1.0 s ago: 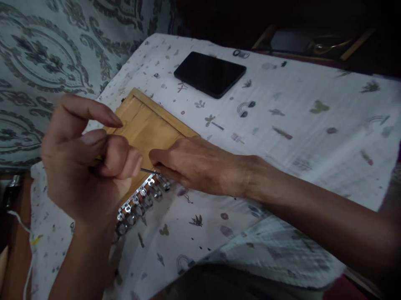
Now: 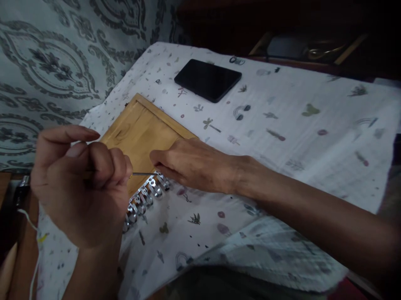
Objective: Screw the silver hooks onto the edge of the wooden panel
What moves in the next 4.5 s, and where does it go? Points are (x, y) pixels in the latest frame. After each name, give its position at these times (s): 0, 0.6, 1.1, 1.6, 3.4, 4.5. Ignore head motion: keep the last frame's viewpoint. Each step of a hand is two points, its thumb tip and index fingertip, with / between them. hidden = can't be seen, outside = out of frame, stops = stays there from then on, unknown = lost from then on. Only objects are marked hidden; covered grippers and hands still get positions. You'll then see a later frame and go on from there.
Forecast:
yellow and black screwdriver: (119, 173) (122, 171) (127, 177) (134, 165) (121, 167) (124, 170)
left hand: (98, 146)/(85, 142) (108, 151)/(105, 137) (101, 145)/(107, 139) (118, 126)/(122, 129) (84, 128)/(85, 120) (51, 134)/(88, 143)

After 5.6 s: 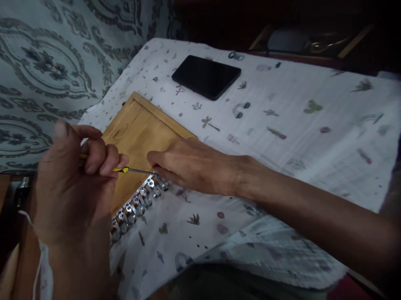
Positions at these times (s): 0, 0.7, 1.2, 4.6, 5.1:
left hand: (56, 118)/(92, 141) (44, 121)/(86, 152) (45, 128)/(85, 155) unknown

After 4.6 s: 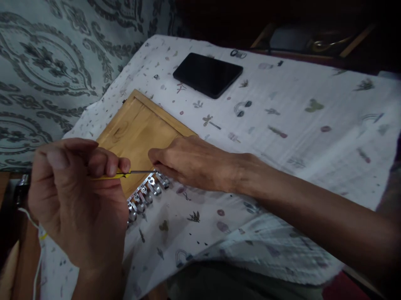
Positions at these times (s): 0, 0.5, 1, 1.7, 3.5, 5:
yellow and black screwdriver: hidden hidden hidden (123, 175) (106, 180) outside

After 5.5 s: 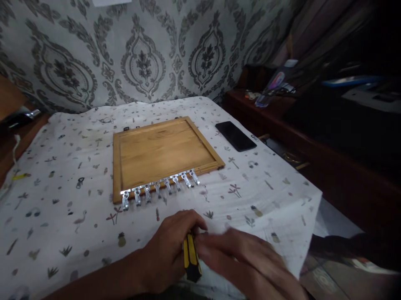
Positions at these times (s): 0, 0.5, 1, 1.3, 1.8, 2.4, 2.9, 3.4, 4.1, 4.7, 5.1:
yellow and black screwdriver: (191, 254) (230, 240) (286, 220) (235, 198) (213, 190) (212, 191) (214, 191) (264, 169) (206, 149) stops
left hand: (207, 244)/(207, 241) (196, 232)/(208, 219) (175, 177)/(191, 161) (172, 178)/(189, 158) (175, 175)/(189, 159) (175, 175)/(189, 159) (174, 177)/(192, 164) (172, 179)/(191, 168) (175, 178)/(191, 167) stops

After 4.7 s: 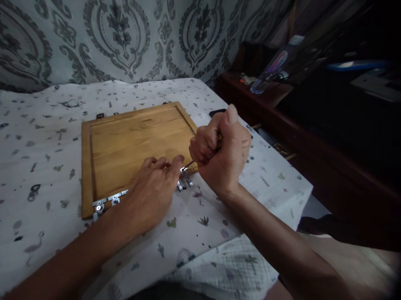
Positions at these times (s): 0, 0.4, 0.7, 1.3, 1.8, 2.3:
yellow and black screwdriver: (206, 152) (203, 153) (203, 152) (201, 148) (204, 151) (198, 147)
right hand: (255, 86)/(220, 152) (227, 102)/(217, 158) (241, 99)/(215, 156) (222, 98)/(210, 153) (253, 105)/(209, 149) (199, 108)/(203, 140)

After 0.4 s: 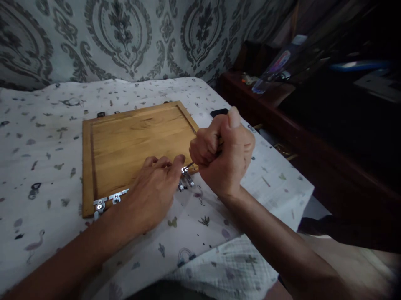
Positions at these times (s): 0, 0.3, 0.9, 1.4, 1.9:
yellow and black screwdriver: (206, 152) (206, 152) (204, 148) (206, 151) (201, 146)
right hand: (232, 101)/(220, 158) (247, 97)/(217, 156) (226, 96)/(213, 152) (258, 104)/(211, 149) (203, 107)/(206, 139)

